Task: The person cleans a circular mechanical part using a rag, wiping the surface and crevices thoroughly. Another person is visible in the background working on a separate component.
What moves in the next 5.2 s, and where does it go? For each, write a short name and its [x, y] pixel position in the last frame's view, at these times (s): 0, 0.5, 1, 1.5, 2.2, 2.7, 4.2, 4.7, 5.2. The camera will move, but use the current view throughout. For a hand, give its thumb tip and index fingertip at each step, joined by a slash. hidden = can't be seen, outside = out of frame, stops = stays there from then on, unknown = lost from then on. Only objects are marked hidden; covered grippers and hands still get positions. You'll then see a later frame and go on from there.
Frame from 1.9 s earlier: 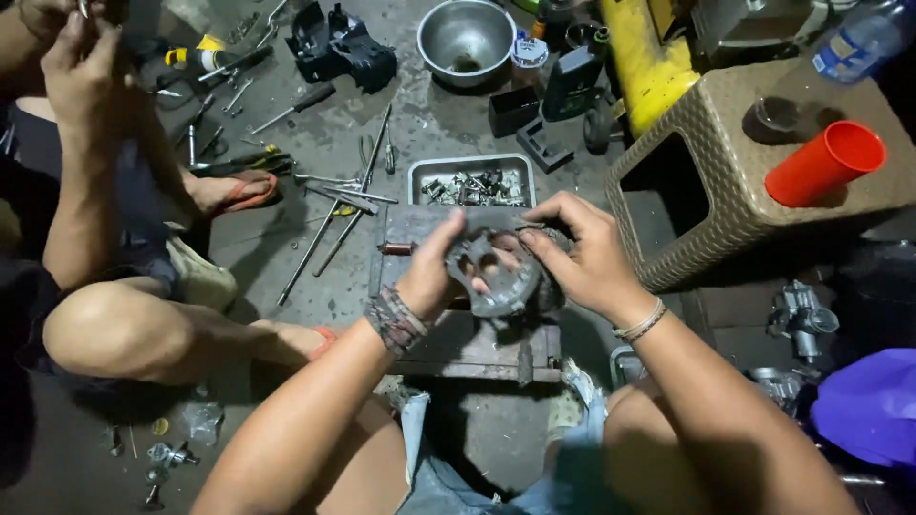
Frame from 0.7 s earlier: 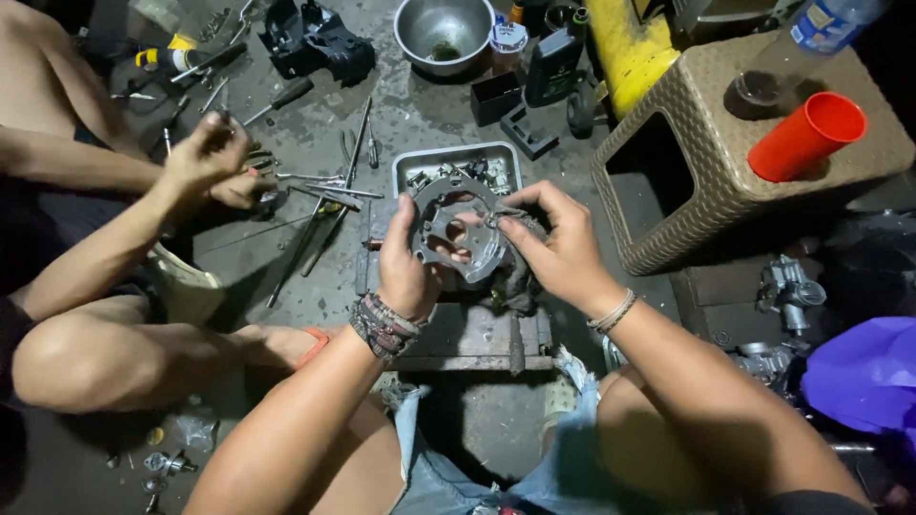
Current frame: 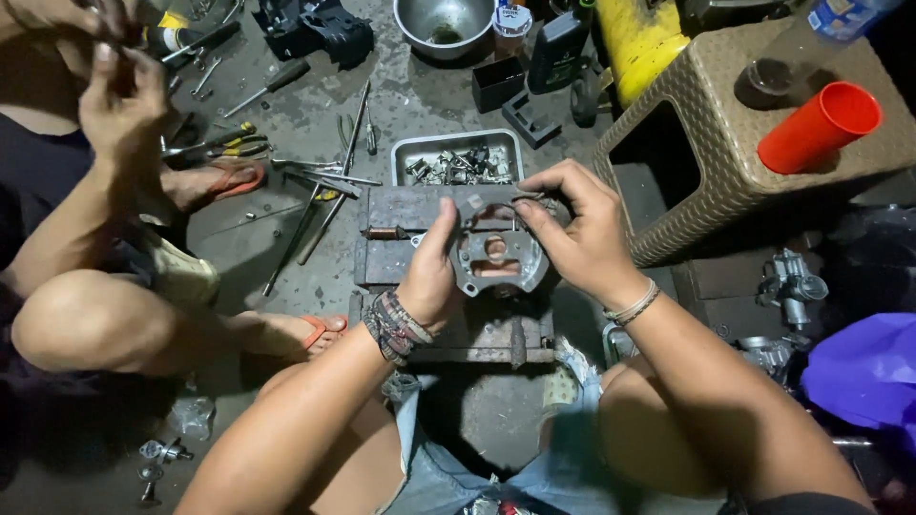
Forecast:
round gray metal part: [498, 252] [506, 254] [495, 241] [506, 249] [453, 203] [481, 223] stops
dirty gray rag: [551, 215] [552, 209] [553, 225] [553, 214] [537, 243] [515, 232] [523, 246] [494, 233] [471, 230]
left hand: [442, 197]/[495, 199] [457, 206]/[498, 210] [440, 207]/[478, 186] [448, 198]/[506, 214] [381, 173]/[447, 165] [426, 190]/[467, 190] [434, 192]/[481, 191] [414, 182]/[462, 182] [416, 182]/[468, 182]
right hand: [520, 201]/[522, 192] [526, 195]/[529, 185] [526, 197]/[533, 185] [524, 197]/[531, 185] [539, 194]/[532, 179] [504, 222]/[497, 211] [522, 216]/[510, 192] [498, 263]/[481, 257] [477, 251]/[455, 239]

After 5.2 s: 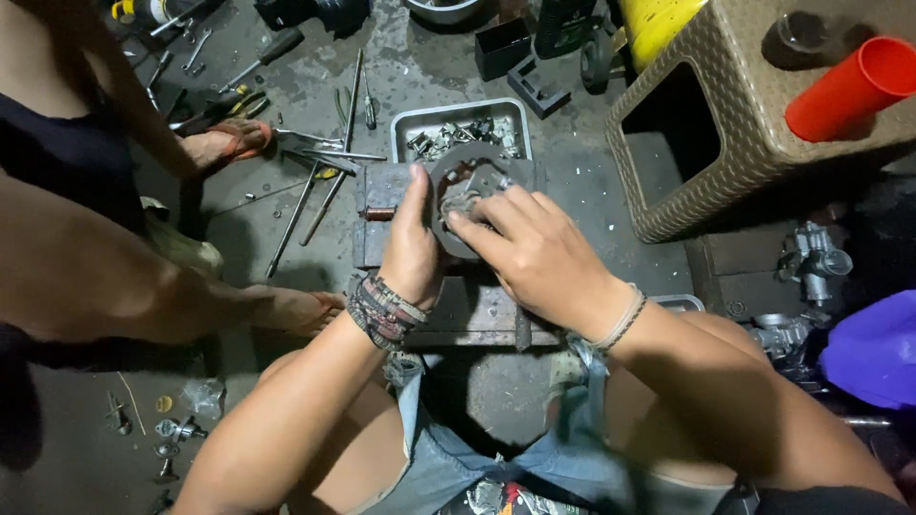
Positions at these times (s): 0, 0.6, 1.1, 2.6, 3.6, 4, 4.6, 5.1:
round gray metal part: [477, 199] [478, 202] [480, 218] [474, 206] [476, 222] [477, 221] [484, 237] [488, 224]
dirty gray rag: [469, 209] [471, 213] [476, 231] [509, 223] [473, 210] [478, 205] [473, 206] [530, 226]
left hand: [410, 158]/[467, 157] [411, 155]/[466, 162] [407, 151]/[479, 171] [413, 162]/[471, 169] [443, 182]/[467, 182] [434, 182]/[481, 198] [436, 184]/[476, 212] [442, 182]/[488, 202]
right hand: [476, 231]/[453, 219] [481, 238]/[457, 228] [485, 248]/[460, 243] [514, 189]/[498, 177] [475, 218]/[476, 206] [482, 206]/[483, 197] [485, 204]/[486, 197] [530, 172]/[528, 162]

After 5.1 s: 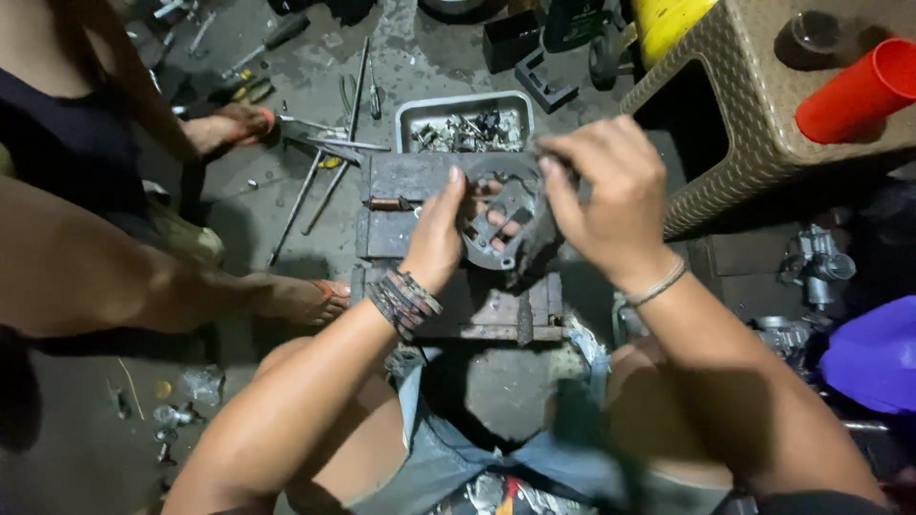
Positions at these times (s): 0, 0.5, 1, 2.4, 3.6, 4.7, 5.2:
round gray metal part: [501, 212] [502, 225] [494, 218] [498, 217] [487, 232] [494, 209] [488, 222]
dirty gray rag: [544, 215] [530, 251] [486, 209] [565, 210] [493, 213] [574, 190] [550, 200]
left hand: [457, 167]/[501, 189] [446, 169]/[458, 165] [454, 177]/[460, 172] [444, 164]/[488, 216] [470, 208]/[494, 203] [432, 150]/[496, 167] [455, 177]/[485, 191]
right hand: [547, 159]/[545, 149] [514, 175]/[511, 172] [480, 216]/[475, 211] [573, 159]/[548, 142] [494, 208]/[488, 200] [563, 147]/[559, 137] [495, 220]/[479, 209]

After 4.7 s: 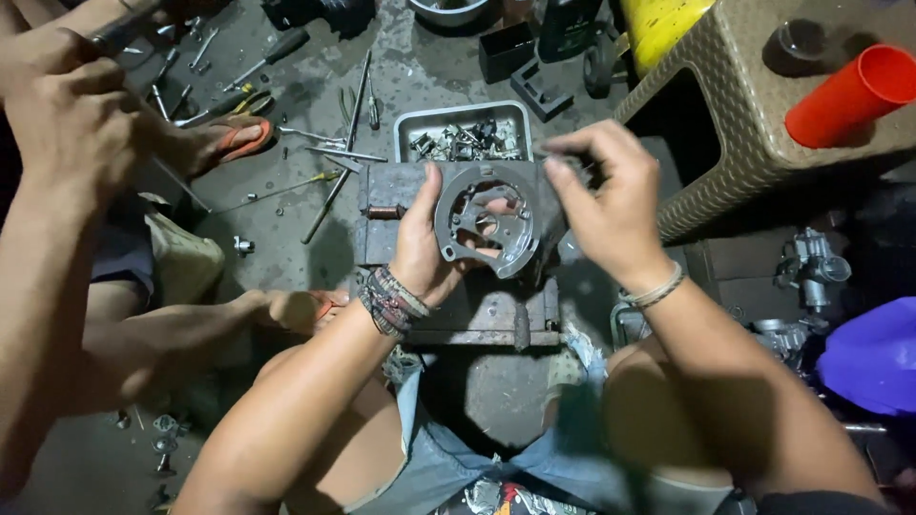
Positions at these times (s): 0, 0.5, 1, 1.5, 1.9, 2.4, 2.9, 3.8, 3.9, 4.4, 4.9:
round gray metal part: [485, 219] [481, 232] [486, 227] [472, 218] [450, 202] [471, 206] [441, 188] [447, 194] [450, 195] [472, 207] [469, 201]
dirty gray rag: [561, 200] [538, 210] [514, 221] [489, 232] [505, 222] [455, 228] [516, 200] [473, 206] [484, 209] [464, 196] [513, 215]
left hand: [422, 163]/[487, 178] [446, 188]/[478, 201] [404, 179]/[415, 164] [377, 160]/[443, 164] [345, 160]/[443, 155] [419, 165]/[472, 167] [366, 146]/[426, 140] [381, 152]/[433, 148] [390, 155]/[440, 154] [412, 171]/[449, 167] [414, 151]/[457, 153]
right hand: [550, 158]/[545, 149] [485, 230]/[469, 219] [478, 247]/[461, 242] [500, 254]/[495, 256] [525, 234]/[496, 211] [466, 254]/[447, 237] [526, 195]/[515, 173] [504, 219]/[474, 207] [509, 218]/[484, 204] [473, 221]/[454, 190] [539, 215]/[514, 210]

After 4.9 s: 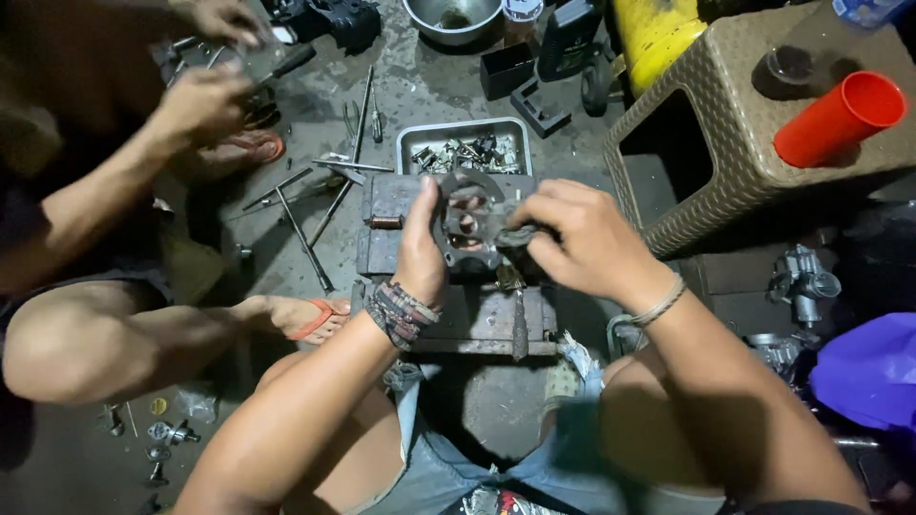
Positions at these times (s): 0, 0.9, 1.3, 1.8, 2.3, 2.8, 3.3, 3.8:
round gray metal part: [472, 219] [444, 199] [468, 219] [454, 201] [468, 204] [476, 213] [480, 214] [481, 221]
dirty gray rag: [515, 233] [541, 198] [480, 178] [529, 188] [505, 253] [501, 227] [510, 225] [510, 219]
left hand: [422, 171]/[462, 173] [385, 156]/[433, 153] [409, 173]/[451, 170] [376, 157]/[440, 151] [422, 174]/[467, 165] [443, 184]/[482, 172] [449, 185]/[483, 171] [448, 190]/[486, 179]
right hand: [541, 234]/[516, 229] [552, 212]/[532, 186] [510, 212]/[483, 183] [553, 203]/[527, 182] [526, 265]/[504, 250] [518, 242]/[502, 220] [523, 230]/[505, 205] [530, 222]/[512, 193]

